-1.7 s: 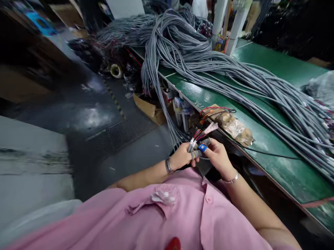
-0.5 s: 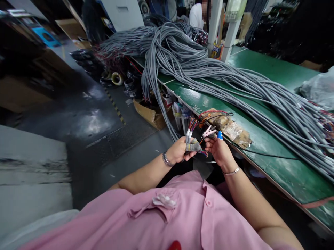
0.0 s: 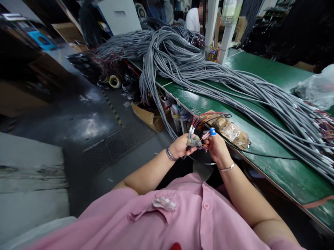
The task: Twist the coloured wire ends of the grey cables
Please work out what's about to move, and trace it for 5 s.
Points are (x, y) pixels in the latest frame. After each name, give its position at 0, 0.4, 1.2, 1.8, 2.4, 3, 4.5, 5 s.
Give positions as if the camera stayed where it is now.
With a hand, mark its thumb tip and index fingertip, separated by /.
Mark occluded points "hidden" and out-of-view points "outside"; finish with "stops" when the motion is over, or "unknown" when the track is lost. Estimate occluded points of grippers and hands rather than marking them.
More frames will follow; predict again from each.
bunch of grey cables with coloured wire ends: (190, 135) (191, 136) (190, 136) (189, 138) (190, 139) (187, 140) (185, 139) (189, 138)
right hand: (213, 131)/(207, 136) (212, 132)/(208, 133) (219, 129)/(207, 135) (216, 130)/(207, 135) (218, 128)/(207, 135) (212, 131)/(206, 133) stops

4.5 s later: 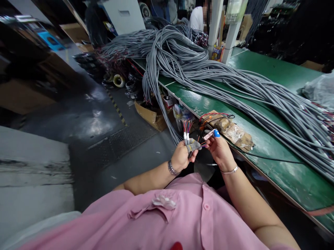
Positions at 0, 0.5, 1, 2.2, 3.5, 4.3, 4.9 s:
bunch of grey cables with coloured wire ends: (186, 140) (191, 138) (191, 139) (189, 146) (183, 143) (188, 149) (186, 147)
left hand: (197, 142)/(198, 147) (201, 142)/(200, 147) (202, 142)/(201, 148) (201, 149)/(199, 156) (194, 146)/(195, 149) (200, 151)/(199, 159) (198, 149)/(197, 155)
right hand: (215, 131)/(209, 135) (215, 130)/(211, 135) (216, 131)/(211, 135) (205, 151)/(204, 149) (203, 147)/(201, 148) stops

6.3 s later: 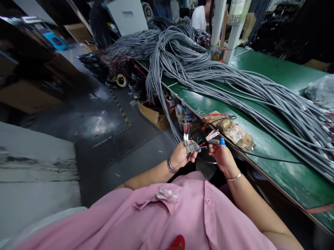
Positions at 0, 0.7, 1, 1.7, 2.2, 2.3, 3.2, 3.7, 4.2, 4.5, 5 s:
bunch of grey cables with coloured wire ends: (186, 141) (196, 139) (192, 140) (193, 139) (191, 142) (190, 141) (192, 147) (189, 143) (193, 138) (195, 138) (189, 142)
left hand: (198, 145)/(197, 151) (205, 146)/(203, 150) (202, 146)/(201, 151) (204, 144)/(204, 147) (203, 145)/(202, 150) (201, 144)/(201, 149) (203, 149)/(201, 155) (200, 145)/(199, 149) (203, 142)/(203, 146) (205, 142)/(205, 147) (201, 146)/(201, 150)
right hand: (221, 139)/(211, 143) (217, 132)/(212, 136) (223, 132)/(212, 137) (217, 131)/(211, 135) (222, 132)/(211, 137) (218, 133)/(211, 136) (205, 146)/(206, 149) (220, 137)/(211, 142) (217, 133)/(213, 136) (217, 133)/(214, 137) (222, 131)/(212, 137)

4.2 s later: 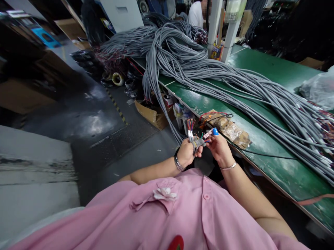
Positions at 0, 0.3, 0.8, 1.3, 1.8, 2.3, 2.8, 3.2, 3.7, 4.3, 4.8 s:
bunch of grey cables with coloured wire ends: (190, 137) (193, 137) (187, 140) (188, 138) (190, 138) (191, 137) (187, 141) (188, 138) (189, 137) (188, 143) (192, 144)
left hand: (201, 140)/(201, 144) (203, 140)/(202, 145) (199, 144)/(199, 148) (199, 141)/(199, 145) (201, 142)/(201, 146) (202, 141)/(202, 147) (197, 143)/(198, 147) (200, 141)/(200, 145) (200, 140)/(200, 145) (200, 146)/(198, 151) (202, 148)/(201, 153)
right hand: (214, 131)/(211, 134) (215, 131)/(211, 135) (219, 129)/(209, 135) (215, 131)/(209, 135) (214, 130)/(211, 133) (214, 131)/(210, 134) (217, 130)/(208, 135) (215, 131)/(209, 134) (215, 128)/(209, 134) (205, 143)/(205, 144) (206, 143)/(204, 146)

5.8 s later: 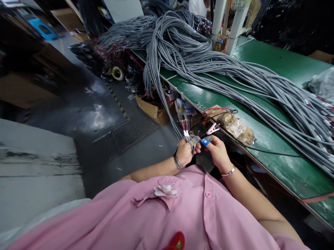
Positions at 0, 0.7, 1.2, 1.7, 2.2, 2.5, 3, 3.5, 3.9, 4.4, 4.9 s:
bunch of grey cables with coloured wire ends: (187, 137) (193, 132) (194, 133) (191, 136) (193, 136) (191, 138) (195, 141) (194, 141) (192, 140) (191, 140) (188, 135)
left hand: (198, 138)/(198, 141) (205, 135)/(202, 138) (205, 138)/(202, 141) (204, 136)/(202, 141) (205, 136)/(201, 140) (204, 139)/(200, 142) (206, 144)/(202, 148) (205, 143)/(202, 148) (204, 141)/(201, 146) (202, 140)/(201, 146) (201, 138)/(201, 142)
right hand: (204, 141)/(205, 142) (221, 128)/(211, 133) (224, 125)/(213, 131) (219, 126)/(213, 130) (220, 126)/(213, 129) (216, 132)/(209, 136) (212, 139)/(209, 142) (208, 139)/(208, 142) (206, 140)/(207, 141) (205, 139)/(206, 140) (222, 131)/(213, 135)

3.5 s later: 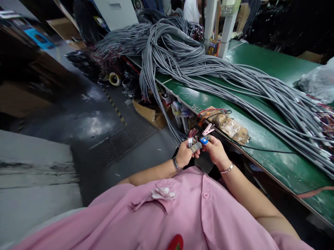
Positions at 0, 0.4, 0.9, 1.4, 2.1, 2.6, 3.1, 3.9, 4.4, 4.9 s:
bunch of grey cables with coloured wire ends: (190, 142) (188, 142) (187, 141) (184, 136) (190, 135) (187, 137) (189, 135) (184, 136) (190, 139) (189, 140)
left hand: (201, 144)/(198, 149) (199, 142)/(198, 147) (198, 141)/(197, 147) (196, 138)/(197, 143) (202, 139)/(201, 142) (200, 138)/(199, 144) (202, 136)/(201, 141) (197, 136)/(196, 140) (199, 138)/(198, 140) (200, 138)/(197, 141)
right hand: (203, 140)/(204, 143) (202, 141)/(203, 142) (201, 140)/(202, 141) (217, 131)/(209, 135) (215, 126)/(208, 131) (213, 128)/(208, 131) (214, 125)/(207, 131) (214, 127)/(209, 130) (213, 126)/(208, 129) (217, 126)/(208, 130)

